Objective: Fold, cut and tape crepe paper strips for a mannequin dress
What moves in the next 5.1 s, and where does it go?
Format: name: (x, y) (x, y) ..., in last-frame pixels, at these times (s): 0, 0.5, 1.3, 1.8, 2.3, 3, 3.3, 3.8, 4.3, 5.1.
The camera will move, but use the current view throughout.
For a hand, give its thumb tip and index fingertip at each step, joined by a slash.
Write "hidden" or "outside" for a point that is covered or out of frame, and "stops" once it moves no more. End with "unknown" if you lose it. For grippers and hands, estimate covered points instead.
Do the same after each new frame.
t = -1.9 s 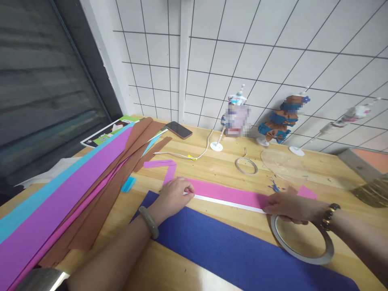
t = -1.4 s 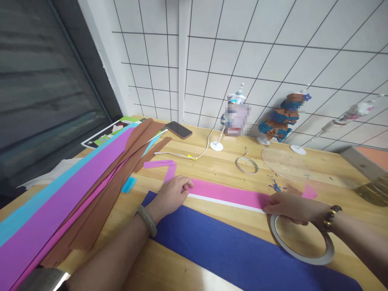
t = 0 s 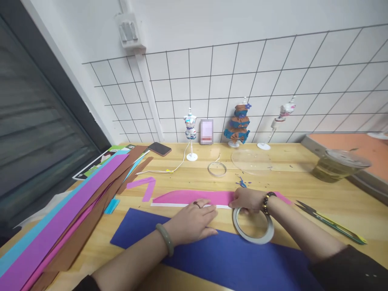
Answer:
roll of white double-sided tape: (253, 223) (252, 223) (297, 223) (303, 223) hidden hidden hidden (313, 214) (327, 217) (330, 220)
left hand: (218, 235)/(218, 216) (232, 229)/(229, 217) (232, 228)/(230, 216) (231, 225)/(231, 215) (231, 225)/(233, 214) (232, 223)/(233, 215) (231, 225)/(230, 216) (232, 222)/(230, 213) stops
right hand: (231, 207)/(243, 212) (231, 205)/(231, 203) (276, 205)/(278, 208) (290, 209)/(283, 209) (290, 208)/(287, 213) (281, 208)/(282, 213) (296, 209)/(279, 210) (295, 211)/(290, 204) (301, 201)/(306, 207) (292, 198)/(314, 209)

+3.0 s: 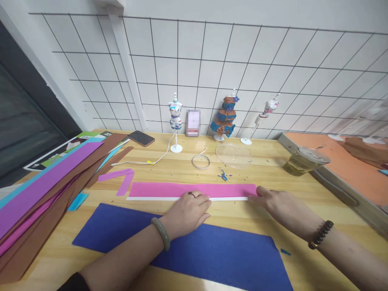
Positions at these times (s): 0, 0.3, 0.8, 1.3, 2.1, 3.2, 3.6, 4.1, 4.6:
roll of white double-sided tape: hidden hidden (282, 205) (292, 207) (294, 209) (295, 211) (295, 212) stops
right hand: (256, 200)/(256, 205) (269, 200)/(254, 201) (267, 202)/(264, 196) (273, 193)/(276, 198) (266, 191)/(282, 199) (261, 187)/(281, 200) stops

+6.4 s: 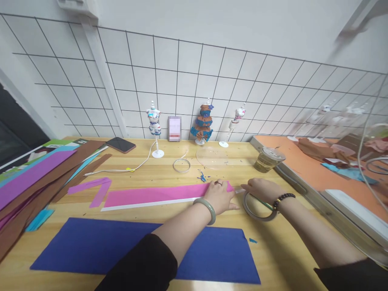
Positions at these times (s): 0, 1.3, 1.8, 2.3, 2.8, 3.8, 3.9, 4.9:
pink crepe paper strip: (173, 195) (172, 197) (153, 200) (154, 200) (152, 202) (152, 201) (151, 201) (147, 203)
left hand: (241, 209)/(234, 193) (101, 197)/(100, 206) (94, 198)/(100, 201) (92, 198)/(96, 200) (93, 199)/(96, 201) (92, 200)/(96, 201) (91, 201)/(96, 202) (91, 205)/(93, 208)
right hand: (243, 184)/(252, 193) (184, 217)/(176, 207) (107, 214)/(102, 218) (100, 210)/(102, 216) (104, 208)/(105, 217) (104, 210)/(107, 216) (104, 210)/(106, 216) (95, 221)/(98, 226)

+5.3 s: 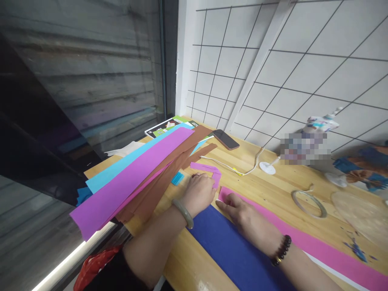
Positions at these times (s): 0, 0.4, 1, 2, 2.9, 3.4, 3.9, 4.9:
right hand: (224, 212)/(215, 211) (224, 210)/(215, 210) (225, 211)/(217, 214) (220, 201)/(221, 207) stops

